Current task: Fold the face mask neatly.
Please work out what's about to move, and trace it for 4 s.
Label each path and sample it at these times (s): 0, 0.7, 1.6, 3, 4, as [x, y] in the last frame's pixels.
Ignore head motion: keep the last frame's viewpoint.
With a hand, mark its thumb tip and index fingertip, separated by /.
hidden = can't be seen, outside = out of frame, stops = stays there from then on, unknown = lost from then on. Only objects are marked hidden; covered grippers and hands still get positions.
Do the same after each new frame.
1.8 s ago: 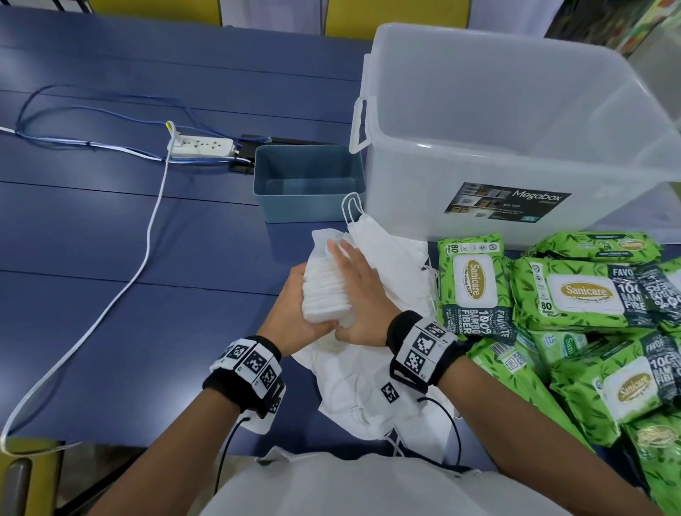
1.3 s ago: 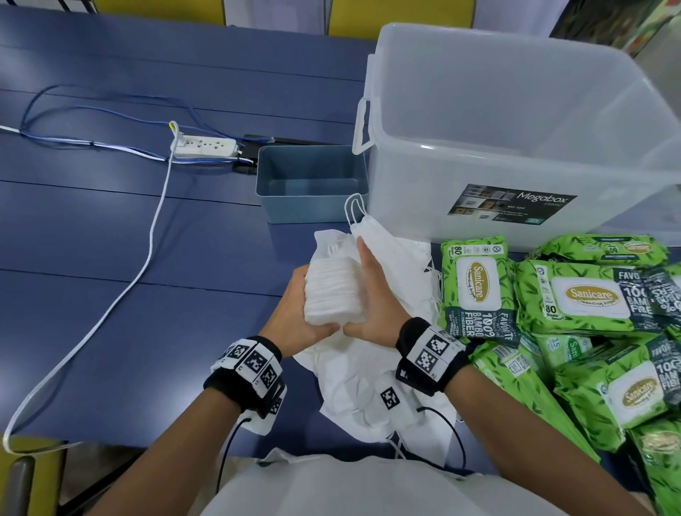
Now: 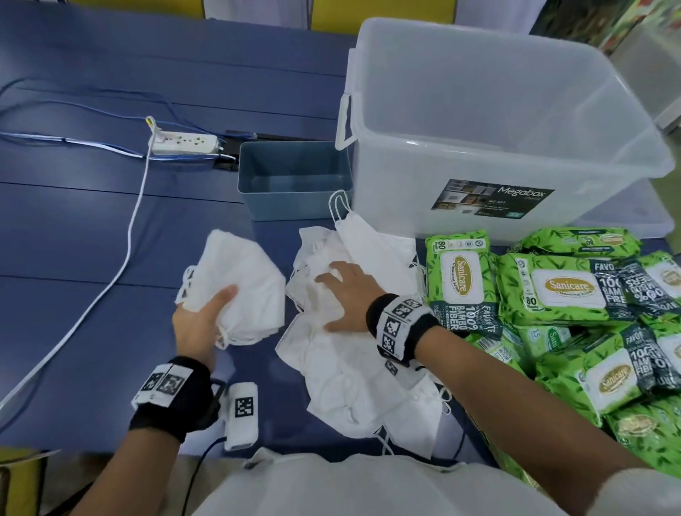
stack of white face masks: [238, 287] [226, 302] [214, 307] [311, 273] [359, 269]
few white folded face masks: [325, 261] [321, 262] [335, 256] [395, 240] [417, 270]
left hand: [234, 287]/[223, 275] [219, 302]/[212, 289] [208, 308]/[203, 296] [325, 268]/[305, 261] [338, 275]/[362, 272]
right hand: [320, 325]/[318, 275] [351, 267]/[336, 232] [331, 279]/[332, 269] [411, 235]/[420, 229] [422, 276]/[436, 263]

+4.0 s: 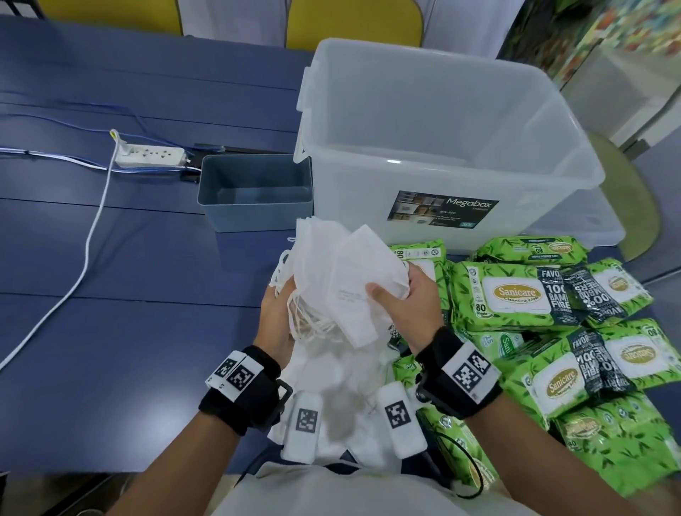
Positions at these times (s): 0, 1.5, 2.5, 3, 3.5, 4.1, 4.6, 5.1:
stack of white face masks: [311, 279] [291, 271] [221, 277] [145, 297] [184, 300] [190, 297] [261, 305] [289, 320]
bunch of white face masks: hidden hidden [292, 386] [292, 386] [304, 391] [318, 241] [327, 274] [318, 281]
left hand: [290, 284]/[314, 281] [276, 268]/[299, 273] [199, 280]/[215, 282] [121, 302]/[137, 296] [162, 296]/[176, 296] [161, 296]/[172, 286] [255, 291]/[259, 269] [279, 305]/[287, 287]
right hand: [368, 284]/[379, 272] [262, 316]/[282, 270] [303, 344]/[308, 308] [305, 308]/[299, 271] [291, 383]/[267, 350] [325, 224]/[334, 213] [333, 261]/[344, 254] [316, 273]/[325, 256]

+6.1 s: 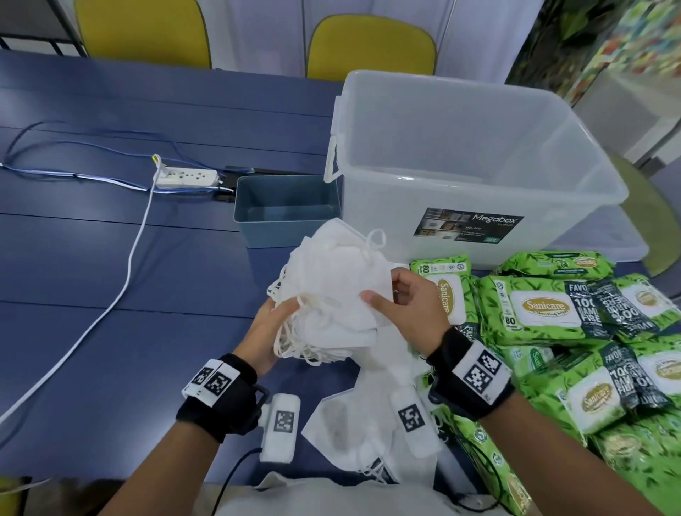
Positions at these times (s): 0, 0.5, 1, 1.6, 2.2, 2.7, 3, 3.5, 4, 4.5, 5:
stack of white face masks: [319, 314] [320, 299] [322, 297] [333, 304] [323, 300] [340, 320] [338, 321] [344, 311] [335, 306] [324, 288] [302, 304]
bunch of white face masks: [346, 271] [401, 253] [397, 302] [398, 290] [398, 273] [365, 318] hidden hidden hidden hidden hidden
white folded face mask: hidden hidden hidden hidden hidden hidden hidden hidden hidden [380, 329] [389, 306]
left hand: [308, 298]/[308, 288] [299, 295]/[300, 278] [301, 294]/[303, 282] [318, 304]/[315, 291] [321, 305]/[317, 288] [322, 324]/[319, 298] [331, 318]/[327, 297] [321, 325]/[304, 312] [342, 309]/[336, 294] [319, 288]/[319, 278] [306, 300]/[294, 287]
right hand: [364, 295]/[373, 289] [428, 265]/[432, 244] [413, 303]/[423, 276] [360, 308]/[380, 304] [423, 275]/[427, 274] [377, 295]/[372, 256] [362, 295]/[358, 274] [359, 282]/[374, 259] [350, 291]/[365, 262] [374, 345]/[407, 306] [396, 310]/[406, 286]

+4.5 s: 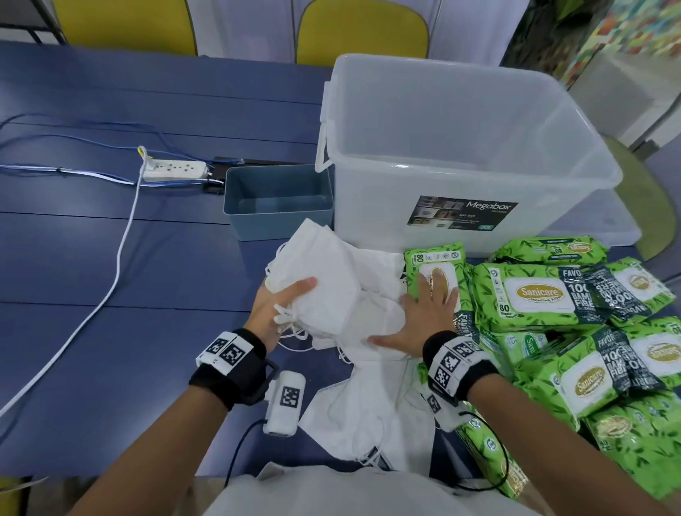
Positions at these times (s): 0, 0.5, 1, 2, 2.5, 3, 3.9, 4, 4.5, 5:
stack of white face masks: [316, 280] [295, 296] [311, 317] [330, 333] [304, 334] [243, 294] [235, 309] [237, 310] [260, 310] [274, 305]
white folded face mask: [375, 319] [383, 296] [361, 320] [337, 336] hidden hidden hidden hidden hidden hidden
white folded face masks: [406, 420] [406, 420] [406, 420] [406, 420] [406, 420] [406, 420] [386, 405] [387, 412] [391, 424] [403, 330]
left hand: [311, 280]/[311, 270] [299, 292]/[287, 279] [324, 316]/[312, 283] unknown
right hand: [368, 336]/[401, 296] [390, 300]/[400, 276] [371, 301]/[364, 274] [332, 310]/[345, 278] [325, 303]/[333, 277] [373, 374]/[359, 315] [402, 426]/[393, 403] [420, 480]/[401, 428] [410, 496]/[399, 436] [425, 325]/[425, 312]

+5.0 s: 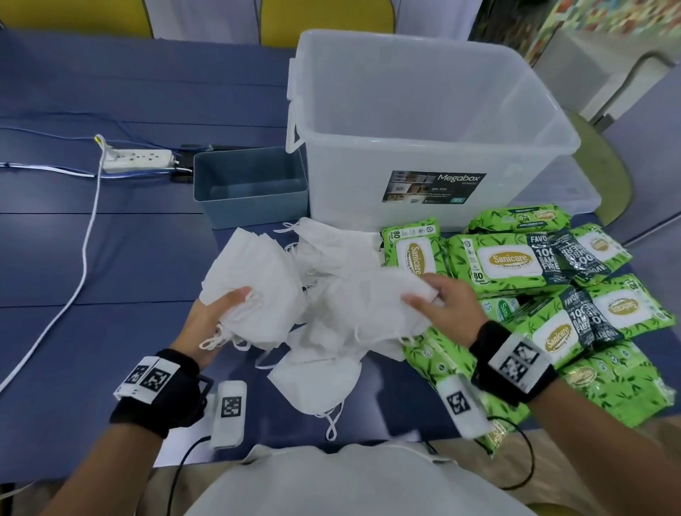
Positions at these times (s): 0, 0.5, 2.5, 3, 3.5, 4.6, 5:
stack of white face masks: [253, 288] [292, 261] [314, 270] [318, 267] [315, 266] [331, 277] [330, 278]
white folded face masks: [383, 303] [387, 244] [357, 317] [351, 314] [352, 312] hidden hidden
left hand: [242, 290]/[240, 287] [296, 264]/[294, 258] unknown
right hand: [403, 296]/[403, 284] [417, 216]/[412, 254] [338, 269]/[368, 260] [335, 266]/[366, 259] [338, 269]/[360, 265] [322, 242]/[333, 233] [323, 245]/[344, 212]

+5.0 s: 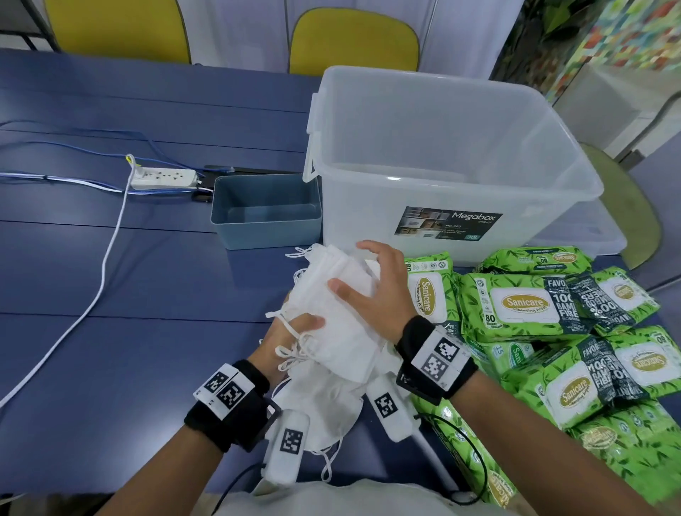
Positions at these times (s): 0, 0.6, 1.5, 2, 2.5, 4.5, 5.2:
stack of white face masks: [335, 314] [333, 321] [310, 311] [317, 298] [314, 315] [275, 297] [238, 287]
left hand: [331, 326]/[307, 336] [338, 377]/[314, 280] [320, 347]/[305, 301] [317, 317]/[290, 267] [314, 346]/[271, 260] [272, 299]/[295, 297] [233, 283]/[249, 276]
right hand: [330, 282]/[354, 247] [339, 354]/[342, 287] [307, 346]/[316, 290] [320, 317]/[338, 267] [331, 340]/[327, 283] [279, 312]/[300, 286] [348, 424]/[319, 345]

